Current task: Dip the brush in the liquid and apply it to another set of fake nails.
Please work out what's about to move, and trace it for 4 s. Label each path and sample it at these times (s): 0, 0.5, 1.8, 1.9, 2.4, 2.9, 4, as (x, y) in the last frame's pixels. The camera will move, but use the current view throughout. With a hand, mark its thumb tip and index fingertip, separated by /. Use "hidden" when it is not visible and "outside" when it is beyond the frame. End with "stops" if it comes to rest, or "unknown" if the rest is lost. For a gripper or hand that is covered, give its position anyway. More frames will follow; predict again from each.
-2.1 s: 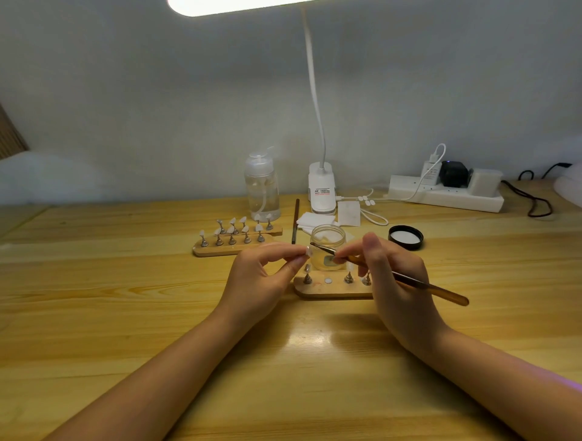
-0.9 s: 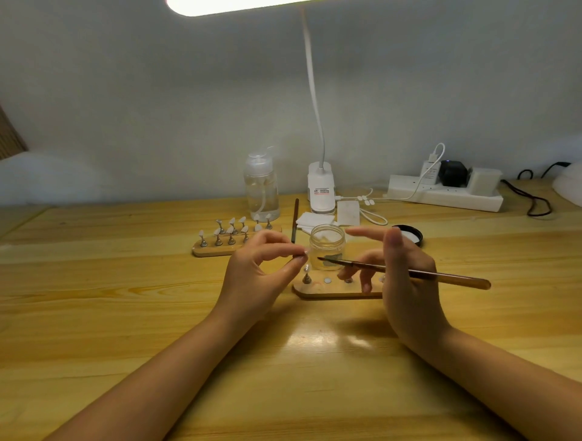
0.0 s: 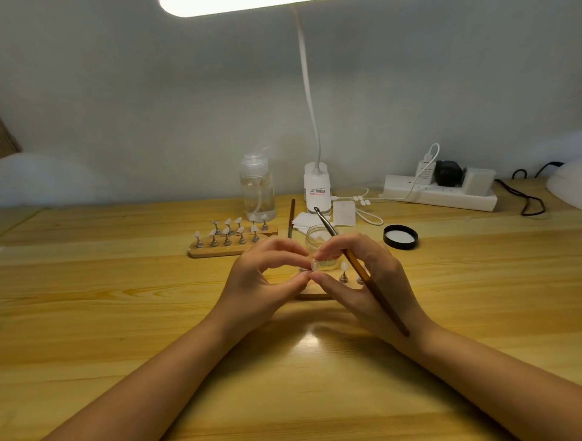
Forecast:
copper-handled nail brush: (362, 271) (368, 267) (381, 271) (375, 275) (388, 260) (380, 195) (381, 192)
fake nail on metal holder: (314, 266) (324, 272) stops
fake nail on metal holder: (344, 273) (344, 273) (340, 268) (330, 269) (314, 264) (300, 248) (297, 250)
left hand: (316, 275)/(320, 261) (327, 293)/(317, 256) (331, 293)/(315, 253) (337, 289)/(324, 254) (320, 269)/(321, 251) (304, 258)/(308, 244) (299, 258)/(304, 243)
right hand: (309, 272)/(315, 247) (321, 271)/(327, 251) (334, 269)/(338, 254) (324, 268)/(329, 254) (358, 232)/(340, 229) (342, 178)/(350, 198) (353, 171)/(365, 196)

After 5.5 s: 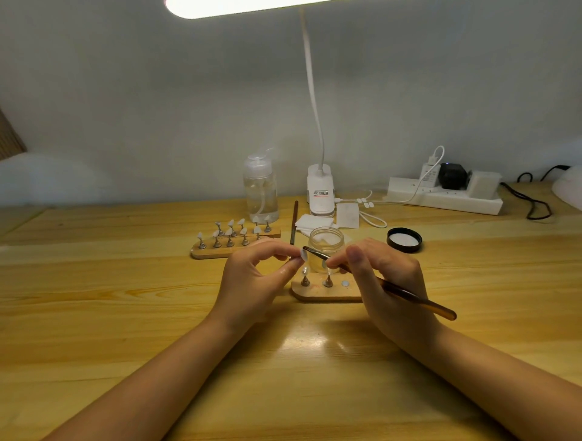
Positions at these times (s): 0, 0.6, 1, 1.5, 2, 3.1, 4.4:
right hand: (352, 245)/(327, 254) (353, 246)/(328, 257) (357, 245)/(329, 267) (351, 245)/(325, 254) (360, 243)/(331, 257) (353, 245)/(328, 262) (351, 248)/(323, 261)

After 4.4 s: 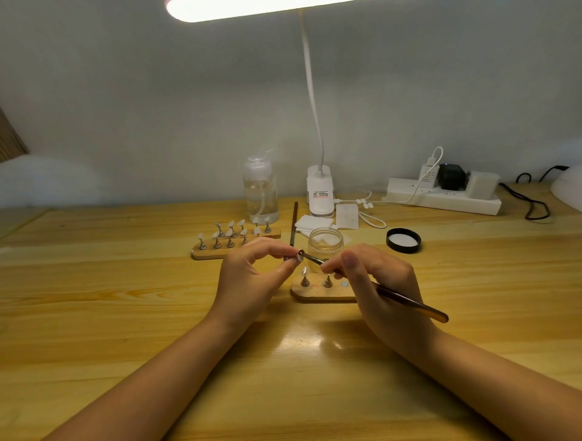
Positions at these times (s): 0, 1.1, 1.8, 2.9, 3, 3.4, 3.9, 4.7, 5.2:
copper-handled nail brush: (374, 286) (381, 288) (384, 284) (381, 276) (377, 277) (380, 280) (383, 288) (381, 280) (387, 280)
right hand: (350, 248)/(323, 261) (360, 245)/(326, 267) (364, 242)/(330, 266) (365, 239)/(330, 258) (360, 242)/(325, 261) (356, 242)/(324, 265) (359, 247)/(328, 277) (362, 243)/(329, 260) (370, 240)/(332, 263)

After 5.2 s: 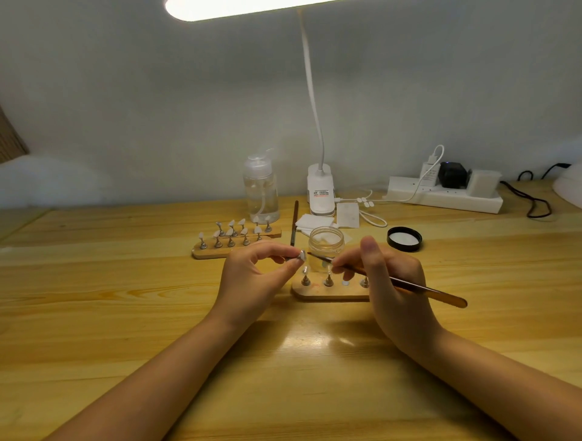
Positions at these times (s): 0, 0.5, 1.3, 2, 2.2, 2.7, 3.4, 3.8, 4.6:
copper-handled nail brush: (387, 278) (387, 284) (387, 286) (373, 281) (387, 283) (390, 281) (393, 276) (377, 280) (385, 286)
right hand: (370, 239)/(333, 262) (360, 243)/(333, 269) (364, 244)/(330, 269) (348, 245)/(322, 258) (358, 240)/(333, 266) (368, 238)/(335, 262) (363, 235)/(340, 263) (354, 242)/(325, 257) (358, 246)/(330, 271)

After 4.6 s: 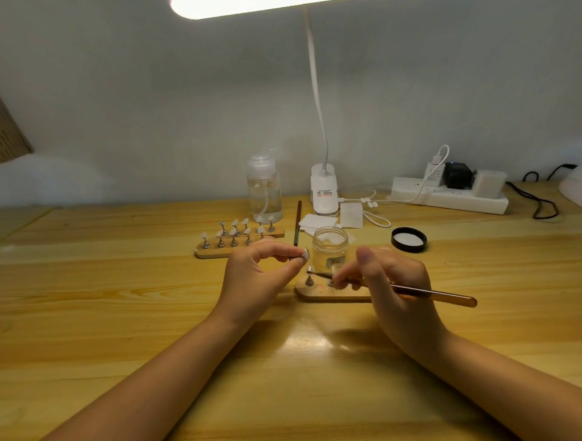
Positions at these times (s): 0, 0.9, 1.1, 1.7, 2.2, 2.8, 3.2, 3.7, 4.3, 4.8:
copper-handled nail brush: (392, 287) (398, 277) (397, 277) (395, 285) (396, 284) (377, 279) (383, 280) (401, 272) (388, 199) (355, 198)
right hand: (364, 246)/(335, 271) (374, 240)/(342, 260) (374, 240)/(343, 255) (373, 243)/(336, 269) (374, 241)/(338, 267) (355, 243)/(327, 257) (355, 239)/(327, 255) (366, 238)/(346, 247) (351, 179)/(364, 205) (317, 187)/(337, 212)

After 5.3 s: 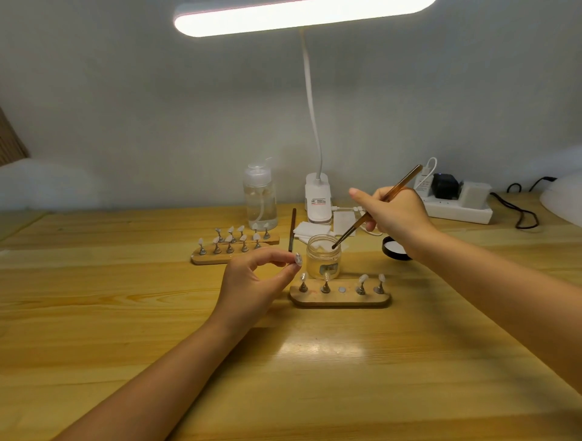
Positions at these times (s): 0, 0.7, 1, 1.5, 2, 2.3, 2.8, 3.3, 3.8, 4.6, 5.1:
copper-handled nail brush: (377, 206) (385, 207) (402, 208) (378, 282) (380, 286) (383, 289) (384, 288) (376, 285) (370, 282) (372, 294) (377, 294)
right hand: (351, 185)/(363, 213) (362, 183)/(372, 210) (385, 180)/(384, 211) (352, 245)/(327, 257) (363, 244)/(330, 265) (365, 247)/(331, 275) (368, 245)/(333, 271) (360, 243)/(326, 263) (355, 245)/(322, 261) (353, 251)/(320, 276) (357, 252)/(327, 280)

